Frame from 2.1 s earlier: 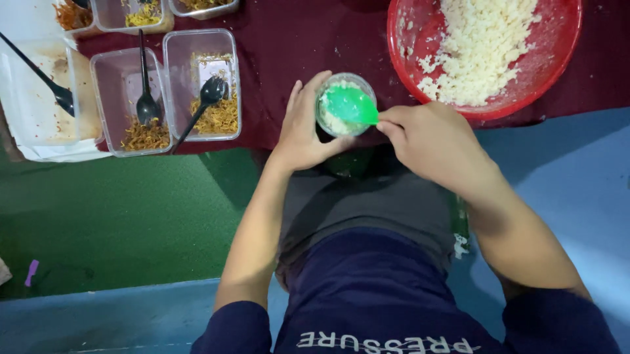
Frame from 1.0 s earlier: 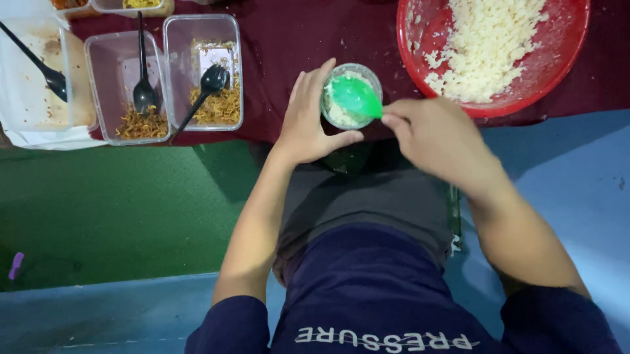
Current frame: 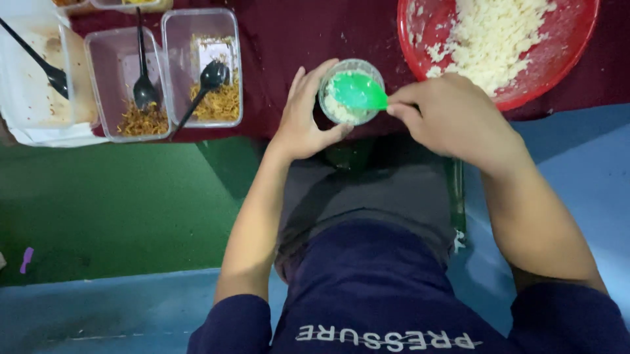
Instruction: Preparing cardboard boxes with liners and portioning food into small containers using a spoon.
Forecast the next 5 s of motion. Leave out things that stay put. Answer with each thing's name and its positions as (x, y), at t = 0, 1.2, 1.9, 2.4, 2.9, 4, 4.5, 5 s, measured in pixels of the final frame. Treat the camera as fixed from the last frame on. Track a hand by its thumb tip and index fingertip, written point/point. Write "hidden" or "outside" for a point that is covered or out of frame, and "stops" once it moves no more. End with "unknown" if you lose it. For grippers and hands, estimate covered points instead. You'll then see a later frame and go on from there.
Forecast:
green plastic rice spoon: (370, 95) (373, 100) (372, 94) (371, 82) (378, 100) (365, 92) (373, 84) (367, 84)
left hand: (351, 126)/(337, 63) (357, 134)/(336, 74) (341, 114)/(330, 63) (362, 126)/(345, 56) stops
right hand: (392, 108)/(390, 109) (400, 105)/(395, 106) (395, 109)/(390, 104) (396, 86)/(409, 90) (407, 102)/(402, 113) (391, 103)/(388, 105) (398, 100)/(393, 97) (395, 88)/(409, 98)

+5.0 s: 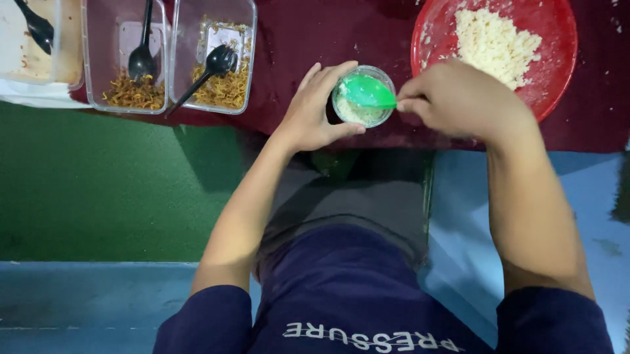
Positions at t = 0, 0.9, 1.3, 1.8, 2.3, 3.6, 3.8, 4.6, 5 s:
green plastic rice spoon: (379, 96) (375, 102) (370, 100) (382, 110) (375, 105) (389, 111) (386, 98) (391, 96) (384, 98)
left hand: (366, 131)/(356, 64) (369, 127)/(350, 60) (368, 125)/(345, 62) (362, 133)/(343, 66) (358, 130)/(347, 67) (376, 133)/(344, 53) (364, 114)/(345, 58) (366, 122)/(356, 62) (365, 125)/(353, 60)
right hand: (405, 104)/(415, 116) (393, 119)/(389, 115) (386, 126)/(382, 127) (405, 128)/(406, 140) (393, 123)/(401, 132) (408, 126)/(413, 137) (399, 118)/(411, 122) (409, 109)/(411, 111) (397, 117)/(413, 123)

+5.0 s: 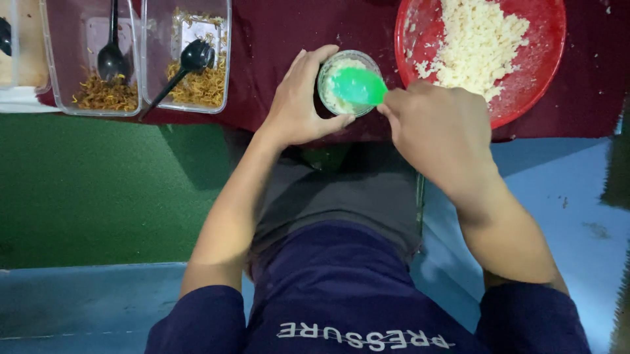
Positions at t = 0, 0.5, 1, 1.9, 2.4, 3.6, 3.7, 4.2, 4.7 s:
green plastic rice spoon: (369, 90) (367, 87) (378, 96) (373, 98) (372, 105) (370, 88) (368, 88) (367, 100) (363, 106)
right hand: (383, 110)/(400, 115) (387, 99)/(388, 101) (401, 112)/(394, 104) (408, 115)/(392, 103) (395, 122)/(386, 112) (389, 113)/(387, 116) (389, 109)/(383, 116) (384, 119)/(374, 116) (382, 123)/(370, 115)

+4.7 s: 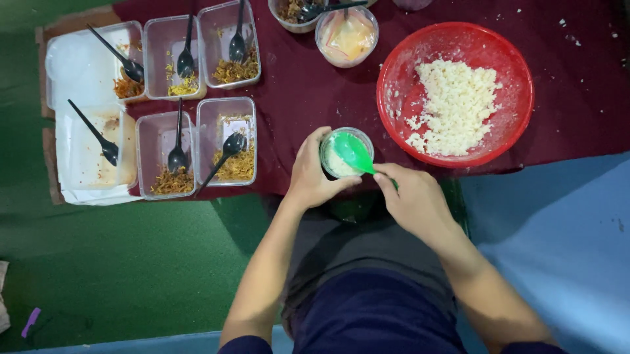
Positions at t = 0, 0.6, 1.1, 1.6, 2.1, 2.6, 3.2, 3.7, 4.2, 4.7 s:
green plastic rice spoon: (361, 161) (362, 160) (360, 159) (478, 115) (458, 105) (464, 133) (439, 131) (385, 142) (379, 142) (377, 144)
right hand: (380, 172)/(369, 167) (380, 171)/(373, 168) (379, 172)/(369, 171) (502, 136)/(501, 116) (481, 124)/(472, 112) (482, 154)/(480, 148) (460, 141)/(457, 131) (410, 156)/(399, 141) (401, 160)/(391, 154) (398, 161)/(390, 153)

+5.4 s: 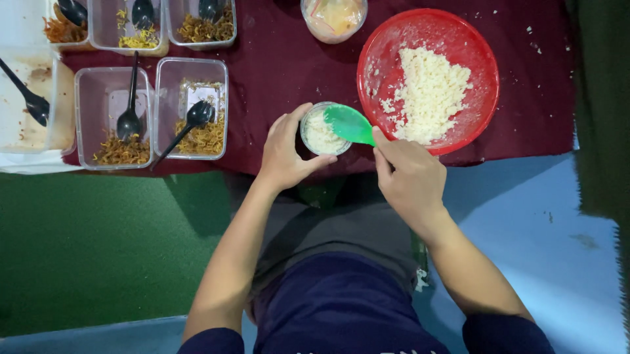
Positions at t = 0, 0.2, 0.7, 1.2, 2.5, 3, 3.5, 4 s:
green plastic rice spoon: (360, 131) (362, 130) (353, 138) (350, 148) (352, 135) (350, 138) (367, 124) (409, 119)
left hand: (335, 163)/(309, 104) (335, 163)/(309, 104) (334, 162)/(309, 103) (334, 163)/(309, 105) (336, 163)/(311, 104) (336, 164)/(311, 105) (335, 160)/(308, 101) (326, 156)/(295, 101)
right hand: (376, 146)/(374, 134) (377, 149)/(375, 139) (370, 150)/(369, 147) (370, 155)/(368, 156) (372, 145)/(366, 141) (370, 144)/(364, 141) (385, 141)/(381, 136) (429, 135)/(430, 131)

